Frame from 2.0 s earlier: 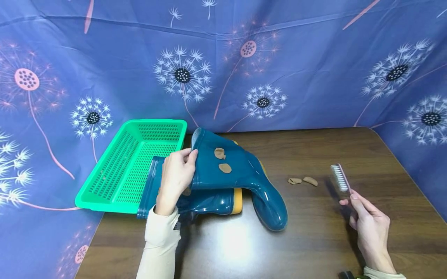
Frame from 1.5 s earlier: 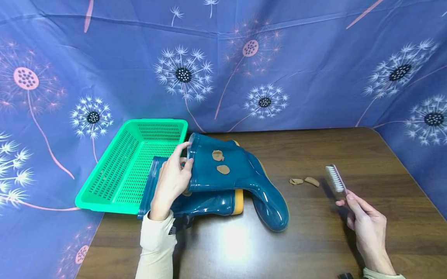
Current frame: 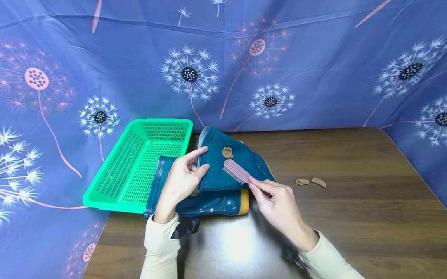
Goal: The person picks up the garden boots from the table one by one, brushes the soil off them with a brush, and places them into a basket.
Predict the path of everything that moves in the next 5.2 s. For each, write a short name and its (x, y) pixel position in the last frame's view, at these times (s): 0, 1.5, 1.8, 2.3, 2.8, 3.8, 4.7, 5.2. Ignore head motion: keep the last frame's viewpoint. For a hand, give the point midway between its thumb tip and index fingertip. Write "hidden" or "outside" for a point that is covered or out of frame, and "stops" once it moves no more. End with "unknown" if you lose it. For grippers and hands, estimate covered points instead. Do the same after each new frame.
pink scrub brush: (242, 174) (250, 172) (243, 176) (242, 172) (255, 175) (242, 172) (258, 170) (255, 170)
brown mud clump: hidden (230, 169) (231, 169) (232, 169) (233, 170) hidden (243, 169) (255, 167)
right hand: (254, 184) (263, 181) (256, 185) (255, 182) (268, 184) (257, 181) (270, 177) (268, 178)

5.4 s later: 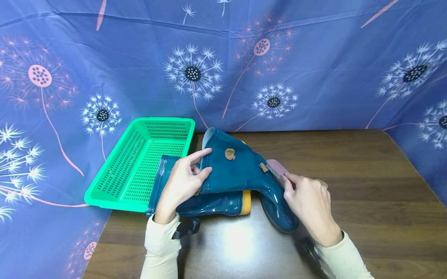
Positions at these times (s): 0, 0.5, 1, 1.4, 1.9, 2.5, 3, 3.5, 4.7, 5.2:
teal rubber boot with yellow sole: (244, 172) (243, 173) (242, 173) (244, 172) (244, 172) (244, 172) (244, 172) (244, 172) (257, 168) (268, 174)
pink scrub brush: (281, 171) (252, 163) (240, 157) (254, 154) (250, 158) (265, 158) (273, 161) (279, 169) (356, 176) (365, 177)
brown mud clump: (263, 167) (277, 167) stops
brown mud clump: (230, 154) (230, 153) (233, 153) (235, 152) (240, 155) (245, 158) (257, 162) hidden (290, 170) (290, 170)
left hand: (216, 160) (217, 159) (217, 158) (217, 158) (217, 158) (216, 158) (217, 158) (217, 158) (251, 127) (273, 129)
right hand: (290, 177) (264, 173) (251, 168) (265, 162) (263, 166) (277, 164) (285, 165) (290, 171) (378, 187) (385, 189)

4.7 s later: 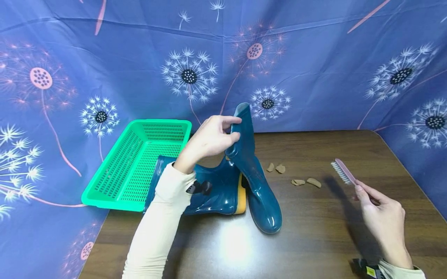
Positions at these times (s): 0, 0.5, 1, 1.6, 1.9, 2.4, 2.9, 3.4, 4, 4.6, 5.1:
teal rubber boot with yellow sole: (250, 167) (261, 172) (269, 163) (296, 169) (276, 168) (260, 171) (255, 170) (253, 170) (252, 162) (220, 147) (184, 143)
pink scrub brush: (347, 174) (356, 176) (349, 176) (350, 176) (351, 177) (342, 178) (332, 178) (329, 179) stops
left hand: (245, 127) (266, 129) (278, 120) (298, 129) (285, 134) (264, 136) (252, 138) (252, 141) (254, 128) (218, 99) (175, 94)
right hand: (367, 185) (374, 187) (369, 188) (369, 189) (369, 189) (360, 189) (350, 190) (347, 191) stops

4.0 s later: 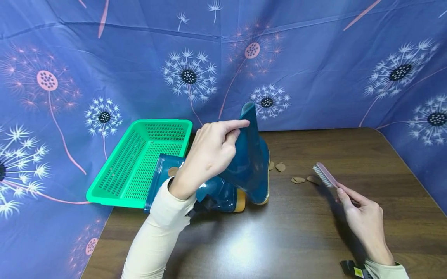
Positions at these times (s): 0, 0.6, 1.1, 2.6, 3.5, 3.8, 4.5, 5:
teal rubber boot with yellow sole: (248, 159) (214, 144) (180, 141) (115, 134) (121, 153) (121, 155) (110, 150) (110, 150)
teal rubber boot with yellow sole: (210, 191) (210, 191) (210, 191) (210, 191) (210, 191) (210, 191) (208, 182) (220, 182)
brown mud clump: (230, 155) (230, 155) (230, 155) (230, 155) (230, 155) (230, 155) (231, 153) (241, 151)
brown mud clump: (190, 187) (190, 187) (190, 187) (190, 187) (190, 187) (190, 187) (191, 185) (204, 186)
left hand: (249, 125) (212, 97) (172, 93) (85, 83) (96, 128) (100, 135) (159, 164) (175, 167)
right hand: (346, 188) (345, 189) (344, 190) (343, 190) (344, 191) (342, 192) (340, 192) (337, 193)

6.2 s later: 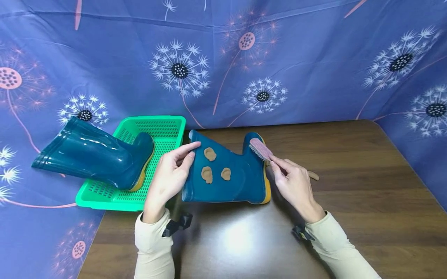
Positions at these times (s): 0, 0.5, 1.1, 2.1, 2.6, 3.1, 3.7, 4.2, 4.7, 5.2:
pink scrub brush: (264, 152) (261, 153) (262, 151) (266, 150) (266, 150) (259, 151) (263, 151) (282, 147) (275, 150) (250, 160)
right hand: (276, 161) (272, 161) (273, 160) (277, 159) (278, 158) (273, 160) (276, 158) (291, 154) (285, 157) (263, 168)

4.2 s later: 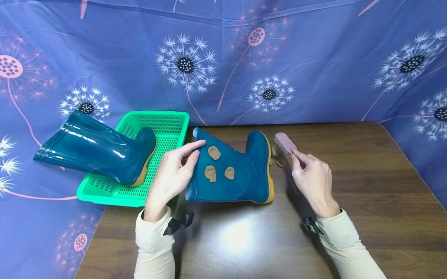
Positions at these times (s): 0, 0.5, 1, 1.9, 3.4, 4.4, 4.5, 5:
pink scrub brush: (288, 146) (281, 150) (256, 159) (244, 178) (255, 174) (250, 178) (260, 175) (273, 175)
brown mud clump: (230, 173) (230, 173) (231, 172) hidden (232, 172) (254, 170) (256, 172) (263, 179)
right hand: (297, 154) (291, 157) (269, 168) (259, 191) (268, 186) (266, 189) (273, 186) (284, 184)

